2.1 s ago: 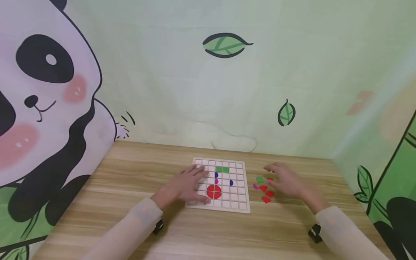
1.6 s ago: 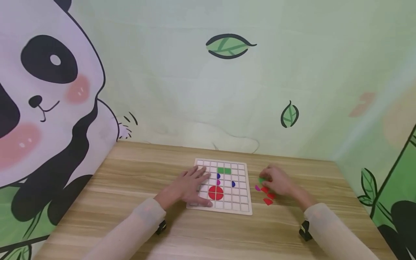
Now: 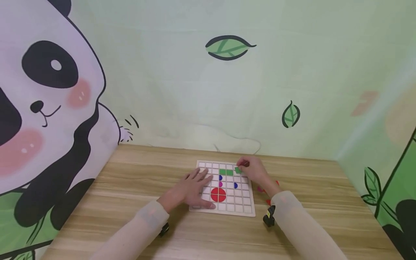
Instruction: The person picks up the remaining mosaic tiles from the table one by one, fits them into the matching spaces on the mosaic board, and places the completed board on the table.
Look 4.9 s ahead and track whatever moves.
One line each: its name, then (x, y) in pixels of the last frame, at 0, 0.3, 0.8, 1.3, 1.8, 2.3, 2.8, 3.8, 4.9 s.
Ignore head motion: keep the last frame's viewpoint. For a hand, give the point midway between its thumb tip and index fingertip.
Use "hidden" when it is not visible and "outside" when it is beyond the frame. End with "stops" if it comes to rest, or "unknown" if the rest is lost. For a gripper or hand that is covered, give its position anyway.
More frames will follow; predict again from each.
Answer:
right hand: (234, 163) (233, 163) (232, 166) (232, 168) (232, 166) (243, 166) (251, 184) stops

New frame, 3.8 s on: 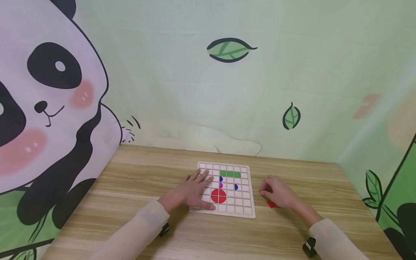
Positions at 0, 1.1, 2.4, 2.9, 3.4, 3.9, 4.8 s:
magenta semicircle tile: (261, 191) (259, 192) (256, 183) (257, 183) (247, 178) (238, 178) (237, 180)
right hand: (254, 187) (253, 188) (248, 181) (250, 181) (240, 176) (233, 172) (232, 174)

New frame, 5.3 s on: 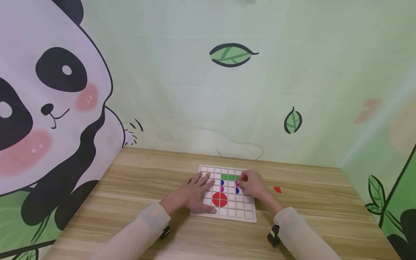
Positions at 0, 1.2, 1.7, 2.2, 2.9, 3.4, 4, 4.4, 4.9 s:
red quarter-circle tile: hidden hidden hidden hidden (270, 196) (270, 196) (270, 195) (270, 195) (247, 191)
right hand: (233, 178) (233, 179) (234, 180) (236, 177) (259, 179) (263, 193) (264, 191) (264, 190) (243, 185)

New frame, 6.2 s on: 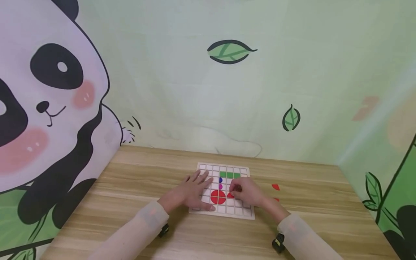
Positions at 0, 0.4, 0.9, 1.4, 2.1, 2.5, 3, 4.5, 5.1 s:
red quarter-circle tile: (276, 186) (276, 186) (275, 186) (275, 186) (276, 185) (256, 182) (235, 192) (231, 203) (230, 202)
right hand: (226, 188) (234, 186) (263, 179) (268, 182) (268, 180) (251, 177) (231, 186) (227, 196) (226, 197)

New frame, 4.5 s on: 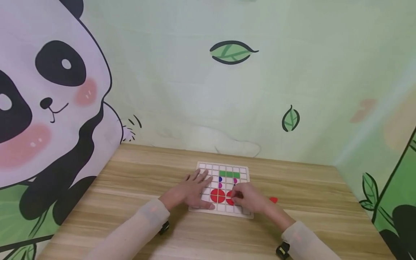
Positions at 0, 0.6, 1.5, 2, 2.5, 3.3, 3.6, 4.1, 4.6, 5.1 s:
red quarter-circle tile: (274, 199) (274, 199) (274, 199) (274, 200) (274, 200) (275, 198) (268, 193) (252, 190) (242, 193) (239, 194)
right hand: (227, 195) (225, 195) (227, 194) (246, 183) (263, 190) (265, 193) (260, 187) (246, 186) (237, 187) (233, 187)

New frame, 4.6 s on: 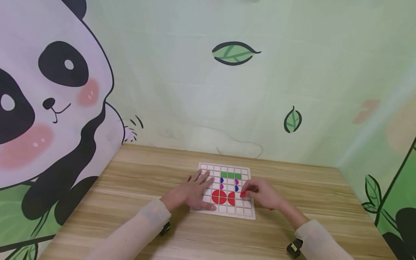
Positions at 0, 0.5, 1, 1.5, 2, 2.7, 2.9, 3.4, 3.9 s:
right hand: (238, 188) (235, 188) (234, 189) (233, 189) (233, 189) (255, 189) (259, 196) (262, 200) (262, 201)

